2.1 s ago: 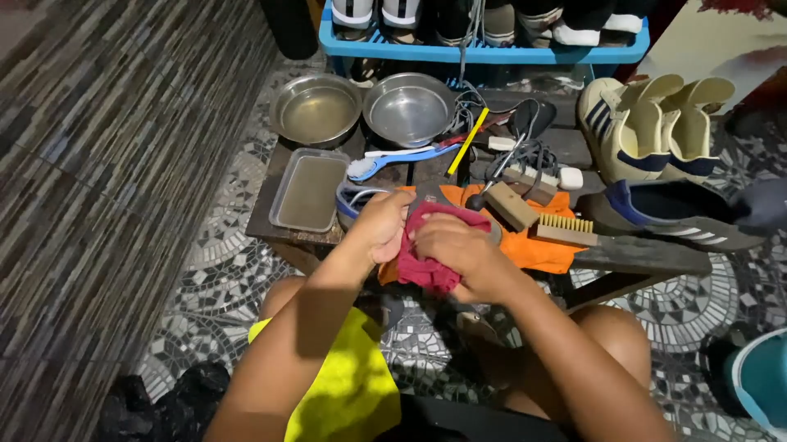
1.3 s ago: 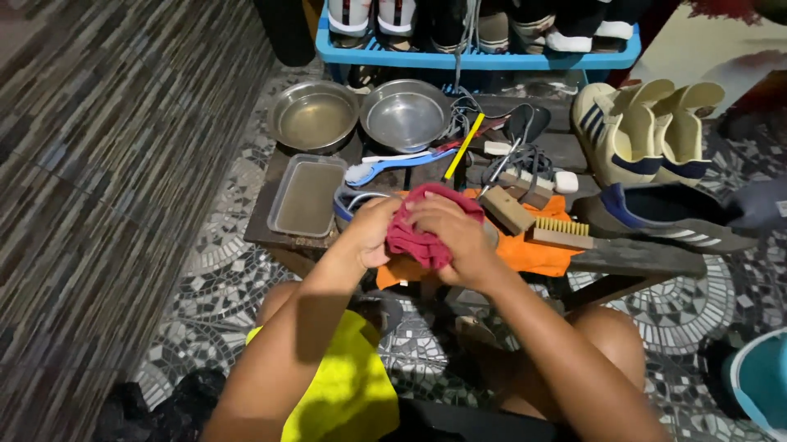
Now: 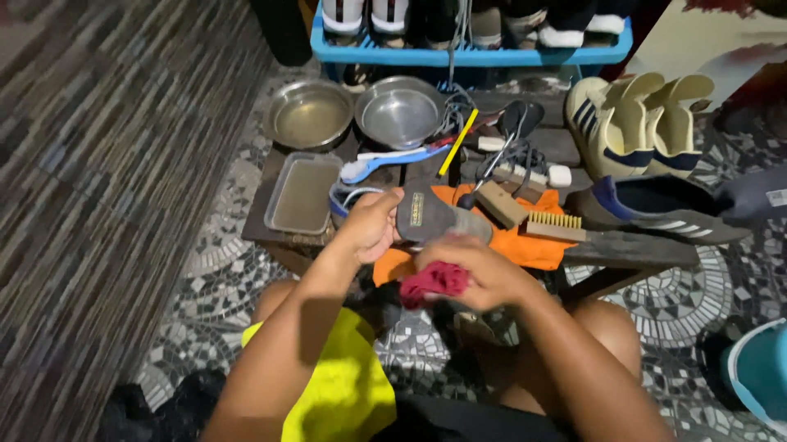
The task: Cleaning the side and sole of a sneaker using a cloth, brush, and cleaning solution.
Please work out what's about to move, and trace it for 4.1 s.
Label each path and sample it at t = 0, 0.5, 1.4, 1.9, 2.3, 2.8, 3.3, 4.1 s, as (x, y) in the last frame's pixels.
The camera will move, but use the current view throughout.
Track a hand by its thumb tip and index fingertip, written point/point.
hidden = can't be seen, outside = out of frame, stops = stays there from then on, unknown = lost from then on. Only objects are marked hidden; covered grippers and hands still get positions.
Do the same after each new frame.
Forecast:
red cloth: (434, 282) (450, 210) (447, 266) (441, 230) (423, 246) (455, 226) (413, 256) (434, 255)
left hand: (405, 193)/(415, 203) (419, 179)/(435, 201) (407, 177)/(421, 190) (409, 186)/(421, 193) (399, 191)/(406, 201) (405, 183)/(423, 190) (406, 183)/(407, 205) (403, 182)/(421, 194)
right hand: (424, 291)/(418, 280) (448, 209)/(440, 192) (412, 303)/(414, 287) (442, 241)/(439, 221) (420, 259)/(429, 234) (430, 231)/(457, 234) (385, 268)/(418, 273) (456, 277)/(436, 277)

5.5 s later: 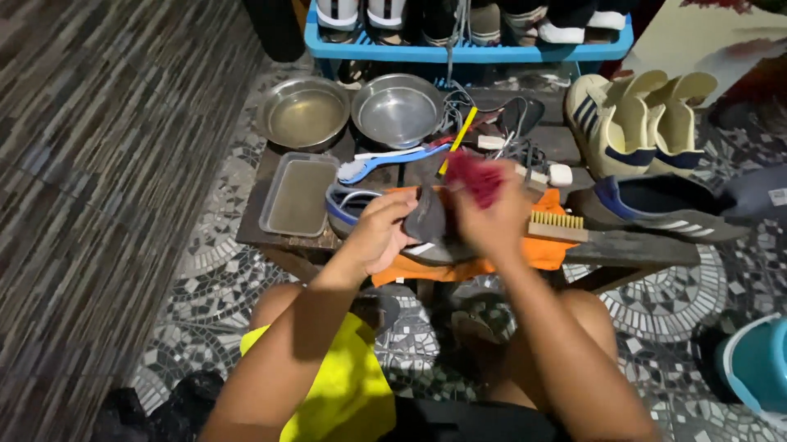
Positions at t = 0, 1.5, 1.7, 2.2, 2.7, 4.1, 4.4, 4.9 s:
red cloth: (473, 178) (442, 225) (434, 255) (471, 198) (412, 313) (413, 206) (419, 228) (433, 246)
grey sneaker with white stripes: (418, 226) (406, 214) (411, 212) (415, 221) (415, 222) (403, 227) (402, 206) (407, 211)
left hand: (414, 203)/(422, 198) (402, 185)/(412, 194) stops
right hand: (452, 181)/(475, 169) (442, 244)/(430, 225) (425, 277)/(420, 257) (469, 200)/(472, 183) (419, 339)/(401, 300) (406, 218)/(418, 193) (412, 237)/(418, 214) (430, 246)/(431, 224)

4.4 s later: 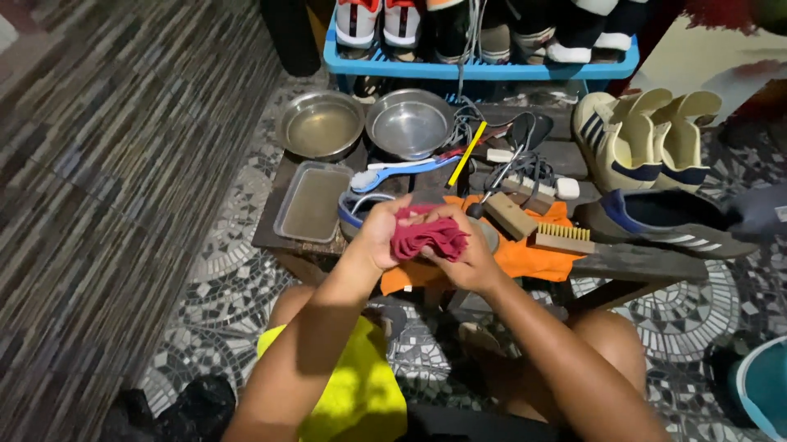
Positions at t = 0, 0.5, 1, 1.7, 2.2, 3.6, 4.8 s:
red cloth: (428, 236) (441, 253) (444, 188) (440, 193) (440, 217) (427, 189) (446, 237)
grey sneaker with white stripes: (412, 215) (416, 220) (417, 220) (413, 230) (412, 237) (412, 230) (417, 219)
left hand: (418, 193)/(423, 214) (413, 194)/(434, 203) (437, 233)/(442, 213) (417, 236)/(422, 218) (399, 178)/(436, 199) (421, 203)/(432, 201) (418, 201)/(432, 204)
right hand: (421, 244)/(427, 222) (437, 253)/(439, 232) (440, 193)/(458, 181) (452, 178)/(450, 166) (450, 202)/(449, 194) (419, 190)/(432, 172) (446, 232)/(449, 221)

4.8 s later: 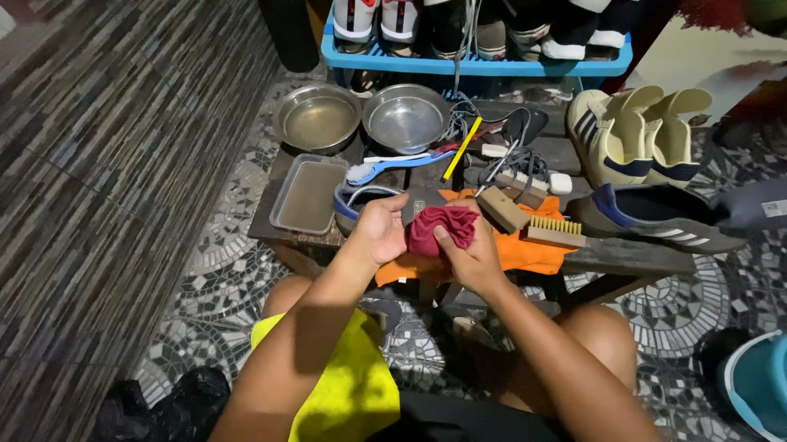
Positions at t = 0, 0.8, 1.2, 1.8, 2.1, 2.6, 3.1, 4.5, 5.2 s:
red cloth: (440, 228) (493, 192) (461, 232) (454, 271) (465, 221) (474, 229) (520, 205) (553, 195) (553, 195)
left hand: (414, 194)/(428, 197) (412, 192)/(427, 194) (408, 190)/(419, 193) (410, 186)/(421, 191) (404, 188)/(410, 191) (409, 190)/(424, 192) (416, 188)/(427, 195) (399, 189)/(402, 179) (430, 256)/(443, 245)
right hand: (440, 223)/(443, 213) (493, 188)/(491, 170) (450, 250)/(430, 223) (437, 280)/(429, 250) (422, 254)/(422, 233) (440, 251)/(451, 248) (519, 225)/(521, 186) (428, 240)/(449, 195) (431, 212)/(445, 188)

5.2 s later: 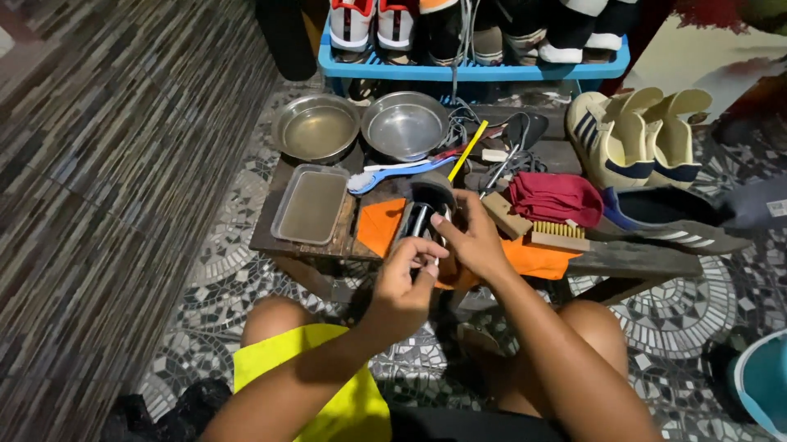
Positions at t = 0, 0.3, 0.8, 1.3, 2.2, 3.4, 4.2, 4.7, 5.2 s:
grey sneaker with white stripes: (423, 227) (419, 237) (406, 224) (424, 243) (424, 239) (421, 242) (423, 245) stops
red toothbrush: (457, 152) (457, 152) (457, 152) (457, 152) (457, 152) (457, 152) (465, 156) (470, 159) (478, 118)
left hand: (432, 264)/(445, 253) (453, 291)/(463, 278) (434, 264)/(435, 247) (434, 272)/(439, 260) (401, 173)/(390, 198) (395, 176)/(394, 197) (396, 153)/(394, 161) (396, 160)/(406, 164) (393, 168)/(401, 168)
right hand: (432, 219)/(446, 195) (445, 210)/(453, 200) (430, 196)/(427, 185) (426, 194)/(422, 186) (422, 175)/(420, 182) (423, 176)/(433, 183) (444, 148)/(460, 151) (465, 151)/(472, 154) (492, 151)/(487, 156)

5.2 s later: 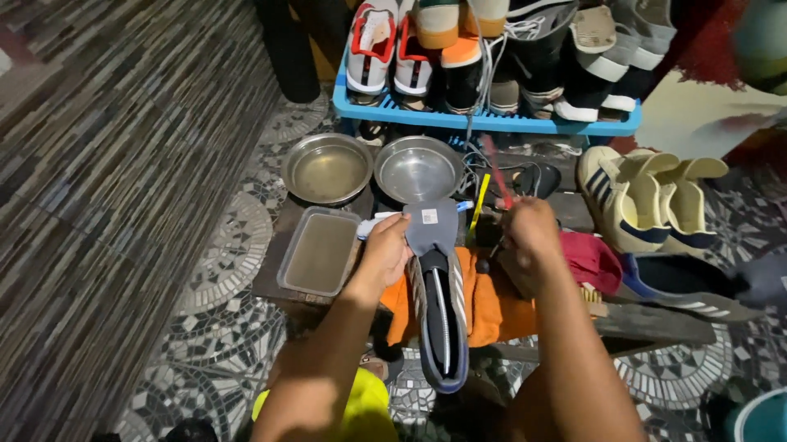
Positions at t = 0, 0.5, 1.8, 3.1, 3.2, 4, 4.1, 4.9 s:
red toothbrush: (498, 174) (444, 180) (449, 169) (449, 160) (444, 154) (456, 161) (459, 163) (444, 225)
left hand: (407, 215)/(414, 214) (407, 216)/(413, 216) (407, 214)/(416, 215) (409, 215)/(418, 216) (410, 215)/(419, 216) (406, 210)/(420, 213) (405, 210)/(418, 212) (396, 197)/(423, 205)
right hand: (512, 209)/(506, 212) (464, 194)/(470, 206) (466, 186)/(473, 200) (465, 187)/(474, 201) (464, 180)/(470, 198) (477, 185)/(482, 201) (488, 185)/(481, 190) (472, 226)/(474, 221)

